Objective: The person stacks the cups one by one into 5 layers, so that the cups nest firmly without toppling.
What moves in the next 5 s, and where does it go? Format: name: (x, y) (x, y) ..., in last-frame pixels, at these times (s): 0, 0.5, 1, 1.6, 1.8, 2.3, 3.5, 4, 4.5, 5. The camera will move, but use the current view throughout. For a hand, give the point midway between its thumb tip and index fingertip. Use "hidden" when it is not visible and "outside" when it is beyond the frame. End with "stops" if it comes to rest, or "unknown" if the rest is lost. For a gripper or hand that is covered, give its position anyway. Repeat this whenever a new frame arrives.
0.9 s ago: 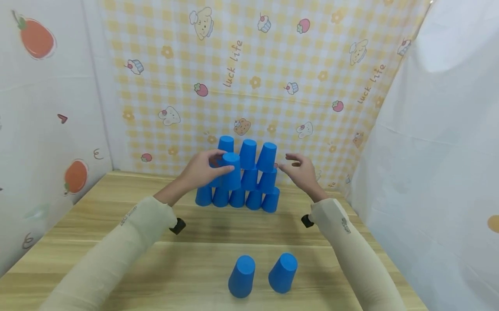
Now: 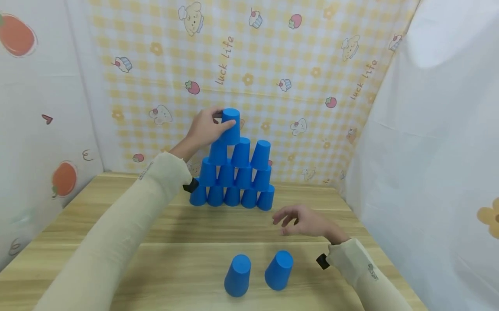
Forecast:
blue plastic cup: (279, 270) (279, 270) (279, 270) (278, 270) (278, 268) (277, 250) (280, 185) (272, 163) (265, 144) (261, 128)
left hand: (227, 114) (227, 111) (229, 112) (227, 113) (226, 113) (220, 118) (217, 134) (219, 146) (219, 160) (232, 178)
right hand: (273, 228) (279, 253) (282, 262) (281, 264) (281, 263) (279, 243) (283, 177) (275, 153) (269, 134) (264, 118)

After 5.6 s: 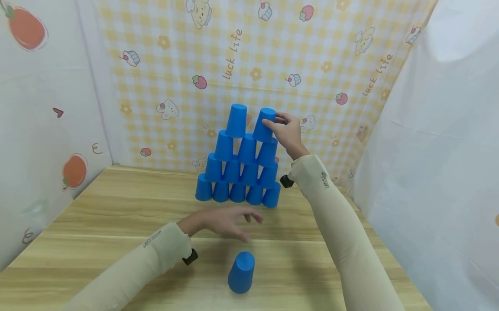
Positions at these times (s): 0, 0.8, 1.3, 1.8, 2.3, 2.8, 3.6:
blue plastic cup: (242, 272) (240, 274) (241, 270) (241, 249) (245, 215) (244, 183) (255, 114)
left hand: (256, 231) (240, 267) (242, 261) (242, 239) (244, 208) (241, 174) (253, 101)
right hand: (266, 114) (267, 117) (271, 122) (274, 130) (275, 141) (270, 155) (255, 175)

